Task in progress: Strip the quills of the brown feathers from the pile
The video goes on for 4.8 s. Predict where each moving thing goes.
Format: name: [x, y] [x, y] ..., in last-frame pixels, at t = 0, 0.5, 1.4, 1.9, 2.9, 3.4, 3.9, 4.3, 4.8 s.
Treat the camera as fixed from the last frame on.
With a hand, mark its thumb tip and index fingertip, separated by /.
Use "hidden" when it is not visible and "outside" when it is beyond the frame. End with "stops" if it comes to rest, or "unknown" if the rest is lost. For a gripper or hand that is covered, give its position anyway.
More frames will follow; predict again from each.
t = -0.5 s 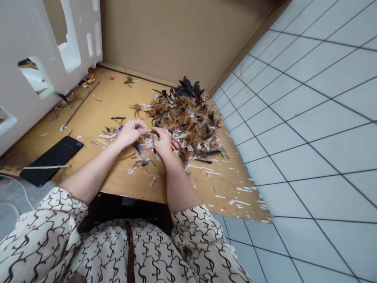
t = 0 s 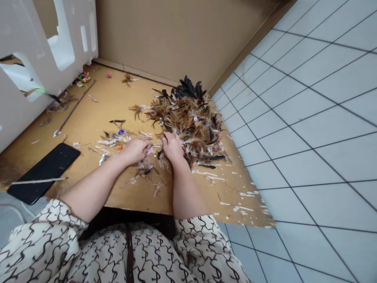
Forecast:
small bunch of brown feathers: [163, 138] [149, 137] [148, 139] [148, 137] [158, 140] [152, 139] [146, 141] [143, 140] [141, 141]
left hand: [142, 150]/[146, 154] [147, 135]/[144, 135] [143, 135]/[142, 133] [142, 135]/[141, 133] [143, 139]/[143, 138] [136, 144]/[134, 142] unknown
right hand: [163, 138]/[160, 133] [152, 139]/[149, 137] [152, 141]/[148, 142] [152, 137]/[153, 139] [157, 133]/[161, 135] [151, 136]/[152, 137] [146, 142]/[146, 140] [145, 140]/[145, 142] [142, 141]/[142, 147]

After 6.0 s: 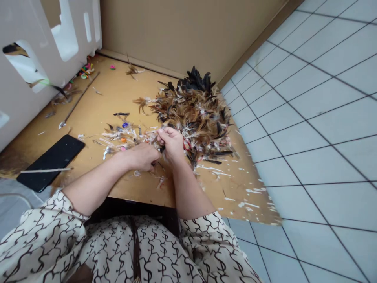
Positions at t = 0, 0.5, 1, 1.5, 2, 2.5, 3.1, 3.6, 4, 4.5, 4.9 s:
small bunch of brown feathers: [160, 138] [155, 134] [157, 134] [154, 135] [153, 134] [147, 131] [148, 131] [150, 130] [150, 132] [149, 135] [148, 134]
left hand: [152, 167]/[152, 166] [141, 143]/[147, 144] [116, 121]/[117, 119] [116, 128]/[110, 128] [129, 119]/[126, 119] [146, 126]/[141, 124] [147, 129]/[143, 127] [150, 131]/[144, 129] [151, 133]/[145, 130] [153, 140]/[151, 136] [151, 136]/[149, 136]
right hand: [157, 128]/[159, 136] [154, 129]/[158, 137] [154, 129]/[158, 137] [152, 130]/[157, 138] [152, 130]/[156, 138] [147, 133]/[149, 139] [148, 133]/[153, 139] [149, 132]/[154, 137] [146, 135]/[149, 140] [144, 139]/[148, 145] [144, 139]/[145, 143]

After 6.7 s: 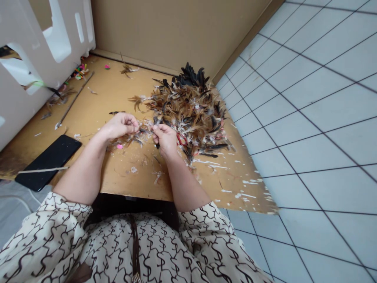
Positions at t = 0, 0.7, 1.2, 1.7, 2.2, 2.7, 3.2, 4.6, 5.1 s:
left hand: [139, 132]/[137, 130] [140, 132]/[137, 129] [142, 127]/[137, 124] [142, 125]/[139, 121] [141, 127]/[143, 125] [149, 123]/[145, 126] [153, 130]/[147, 130] [149, 131]/[146, 126] [150, 133]/[141, 132]
right hand: [151, 123]/[152, 129] [144, 128]/[149, 134] [143, 129]/[147, 135] [140, 130]/[143, 137] [138, 132]/[142, 137] [146, 127]/[150, 132] [147, 126]/[152, 130] [145, 127]/[147, 131] [142, 134]/[145, 138]

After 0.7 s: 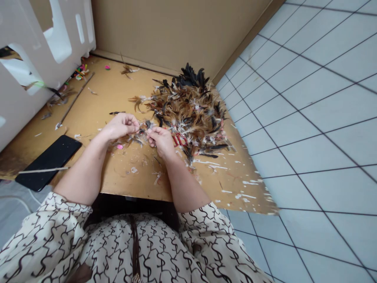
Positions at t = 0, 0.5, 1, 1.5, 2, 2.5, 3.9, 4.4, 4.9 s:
left hand: [140, 132]/[138, 129] [142, 127]/[137, 124] [142, 125]/[139, 121] [142, 127]/[143, 125] [149, 124]/[145, 126] [153, 131]/[147, 130] [149, 132]/[146, 127] [150, 134]/[141, 132] [150, 131]/[138, 130]
right hand: [144, 128]/[149, 135] [143, 129]/[148, 135] [140, 131]/[143, 137] [139, 133]/[142, 137] [146, 127]/[150, 132] [147, 126]/[152, 131] [145, 127]/[147, 131] [142, 134]/[145, 139] [139, 135]/[141, 136]

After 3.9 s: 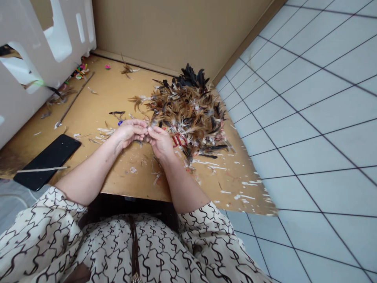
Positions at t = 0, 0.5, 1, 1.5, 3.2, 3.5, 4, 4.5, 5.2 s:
left hand: [148, 132]/[145, 127] [150, 134]/[140, 132] [150, 131]/[137, 130] [138, 141]/[141, 139] [141, 136]/[139, 134] [141, 135]/[140, 135] [130, 129]/[129, 129] unknown
right hand: [145, 127]/[147, 131] [141, 134]/[144, 139] [139, 135]/[140, 136] [148, 128]/[150, 131] [143, 133]/[144, 137] [143, 133]/[145, 138] [146, 128]/[149, 134] stops

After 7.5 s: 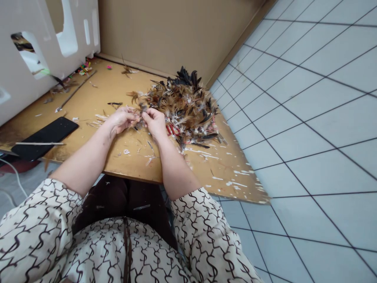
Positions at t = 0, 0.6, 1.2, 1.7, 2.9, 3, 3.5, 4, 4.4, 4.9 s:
small bunch of brown feathers: [141, 112] [142, 114] [142, 115] [139, 116] [140, 119] [142, 119] [155, 112] [153, 112] [152, 115] [141, 117]
left hand: [140, 120]/[138, 116] [142, 119]/[140, 114] [144, 118]/[141, 113] [141, 115]/[140, 115] [144, 119]/[140, 119] [144, 118]/[140, 118] [148, 145]/[149, 145] [138, 140]/[140, 141] [136, 139]/[139, 141] [134, 124]/[135, 123]
right hand: [141, 112]/[144, 118] [141, 113]/[143, 117] [140, 115]/[139, 119] [139, 116]/[138, 121] [139, 122]/[140, 126] [142, 120]/[144, 125] [155, 110]/[155, 113] [154, 110]/[153, 114] [151, 111]/[152, 116] [142, 117]/[143, 121]

